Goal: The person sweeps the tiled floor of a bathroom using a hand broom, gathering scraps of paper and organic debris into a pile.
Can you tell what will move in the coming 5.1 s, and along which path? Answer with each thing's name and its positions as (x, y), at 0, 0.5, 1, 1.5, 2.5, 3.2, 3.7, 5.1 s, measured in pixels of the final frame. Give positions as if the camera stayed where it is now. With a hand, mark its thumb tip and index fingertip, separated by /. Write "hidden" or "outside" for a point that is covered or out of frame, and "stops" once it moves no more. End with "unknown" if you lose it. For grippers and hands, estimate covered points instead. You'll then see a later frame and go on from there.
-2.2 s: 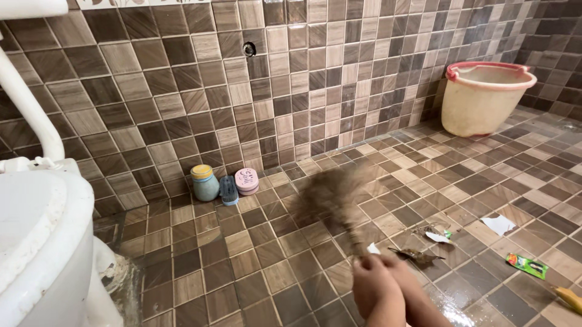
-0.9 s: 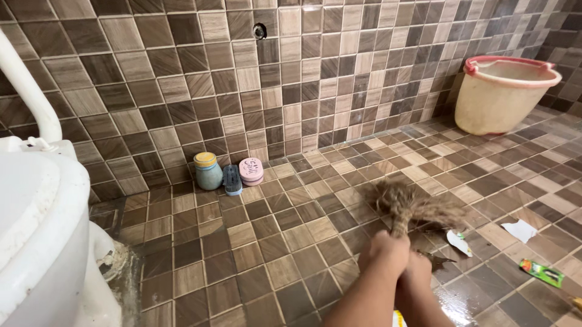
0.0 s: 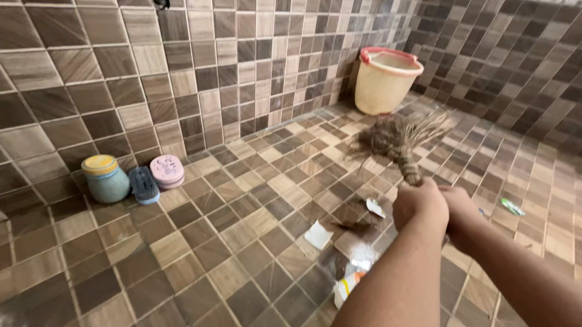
straw hand broom: (405, 156) (407, 169) (364, 166) (290, 225) (335, 255) (342, 257) (282, 272) (287, 267)
left hand: (424, 178)/(418, 193) (429, 194)/(415, 207) (379, 187)/(365, 196) (319, 262)/(306, 266) (364, 296)/(351, 297) (365, 299)/(354, 300) (344, 313)/(330, 313) (346, 318)/(338, 322)
right hand: (422, 193)/(416, 197) (418, 206)/(412, 212) (371, 198)/(364, 207) (313, 267)/(307, 270) (360, 303)/(352, 306) (354, 305)/(348, 309) (337, 303)/(331, 295) (336, 310)/(332, 309)

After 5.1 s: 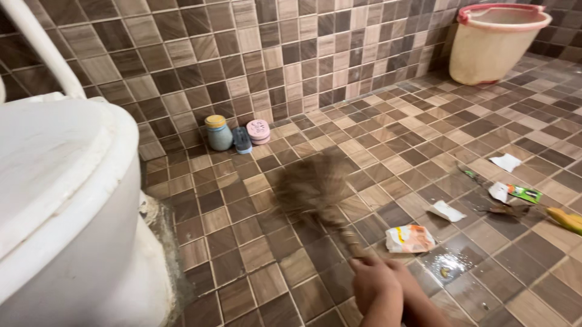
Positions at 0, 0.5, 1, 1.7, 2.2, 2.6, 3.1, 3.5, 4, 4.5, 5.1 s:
straw hand broom: (329, 211) (314, 187) (386, 186) (420, 190) (425, 214) (339, 209) (432, 154) (451, 98) (427, 90) (397, 108) (372, 151)
white rectangular paper scrap: (447, 211) (447, 211) (447, 211) (449, 199) (437, 210) stops
white and orange wrapper: (410, 239) (410, 239) (410, 239) (459, 232) (454, 233) stops
left hand: (368, 252)/(364, 260) (351, 231)/(345, 236) (389, 230)/(384, 235) (423, 238)/(418, 241) (426, 249)/(422, 256) (375, 240)/(366, 240) (448, 163)/(440, 180) (473, 113)/(455, 134) (443, 112)/(431, 124) (405, 124)/(401, 140) (383, 167)/(379, 180)
right hand: (371, 262)/(370, 264) (359, 243)/(353, 239) (392, 244)/(389, 239) (429, 255)/(427, 248) (430, 263)/(426, 261) (381, 253)/(376, 247) (444, 186)/(442, 195) (464, 124)/(461, 143) (437, 127)/(428, 133) (407, 141)/(402, 148) (386, 186)/(381, 193)

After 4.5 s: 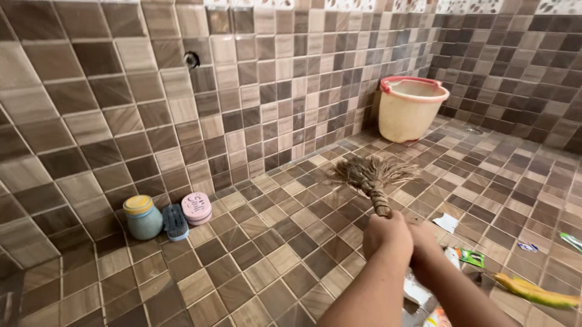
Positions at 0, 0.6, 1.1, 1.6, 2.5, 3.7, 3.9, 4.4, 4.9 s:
straw hand broom: (376, 189) (347, 226) (337, 218) (394, 208) (331, 220) (365, 196) (350, 218) (433, 183) (424, 150)
left hand: (392, 212)/(388, 227) (367, 250)/(364, 264) (368, 242)/(367, 255) (392, 234)/(390, 244) (359, 243)/(353, 249) (373, 226)/(374, 233) (371, 236)/(369, 245) (440, 198)/(433, 214) (423, 162)/(412, 177)
right hand: (390, 223)/(385, 230) (368, 264)/(363, 271) (369, 253)/(361, 255) (392, 245)/(388, 247) (364, 254)/(354, 259) (380, 236)/(371, 239) (376, 249)/(366, 254) (437, 212)/(431, 224) (423, 168)/(416, 184)

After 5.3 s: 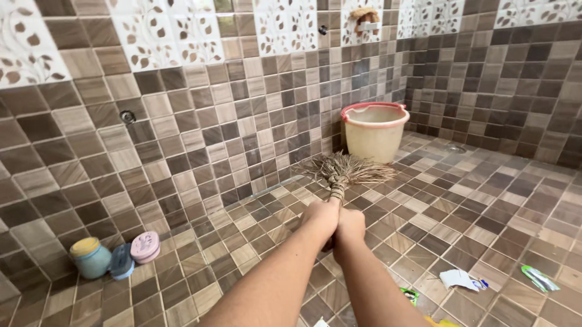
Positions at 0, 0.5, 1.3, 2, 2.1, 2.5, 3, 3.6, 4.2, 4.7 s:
straw hand broom: (338, 184) (309, 193) (277, 221) (276, 211) (280, 211) (282, 211) (281, 205) (284, 195) (300, 194) (306, 204)
left hand: (336, 197)/(329, 211) (305, 206)/(306, 218) (287, 226)/(284, 241) (279, 218)/(276, 232) (277, 209)/(275, 227) (286, 186)/(287, 204) (299, 208)/(298, 224) (287, 201)/(288, 216) (300, 197)/(301, 212) (319, 199)/(321, 214)
right hand: (333, 202)/(328, 218) (307, 214)/(302, 226) (283, 232)/(277, 239) (277, 228)/(273, 235) (280, 225)/(277, 233) (287, 219)/(283, 226) (290, 215)/(287, 224) (287, 212)/(287, 219) (293, 202)/(289, 209) (309, 209)/(303, 217)

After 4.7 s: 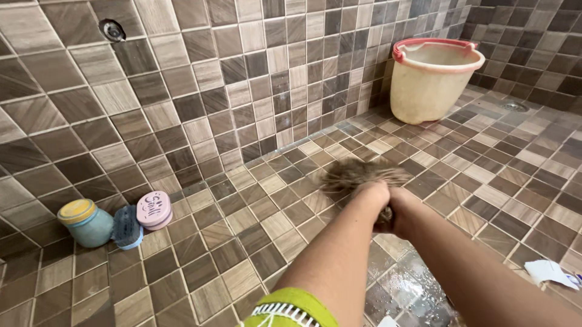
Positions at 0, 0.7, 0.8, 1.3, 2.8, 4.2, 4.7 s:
straw hand broom: (366, 180) (370, 190) (400, 186) (338, 186) (401, 151) (349, 166) (322, 156)
left hand: (383, 175)/(380, 192) (388, 187)/(384, 205) (397, 183)/(394, 202) (356, 186)/(356, 202) (404, 157)/(396, 178) (365, 184)/(361, 196) (346, 167)/(344, 178)
right hand: (373, 188)/(363, 198) (377, 195)/(366, 208) (394, 192)/(383, 205) (352, 199)/(345, 209) (396, 170)/(393, 184) (361, 191)/(355, 200) (343, 176)/(338, 182)

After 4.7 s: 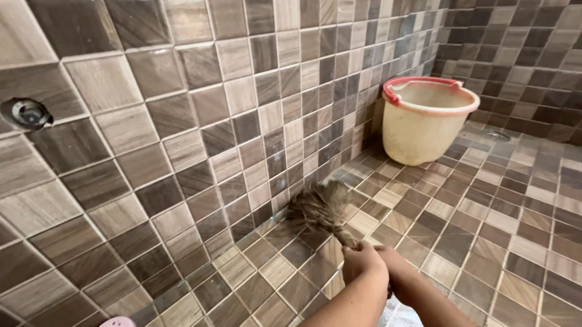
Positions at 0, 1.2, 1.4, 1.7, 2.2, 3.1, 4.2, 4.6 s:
straw hand broom: (333, 224) (468, 212) (473, 222) (520, 222) outside outside outside outside
left hand: (367, 238)/(364, 249) (472, 259)/(469, 269) (483, 258)/(482, 271) (523, 258)/(518, 272) outside outside outside outside
right hand: (366, 252)/(359, 257) (469, 270)/(463, 278) (480, 271)/(471, 275) (515, 273)/(506, 286) outside outside/(576, 243) outside outside

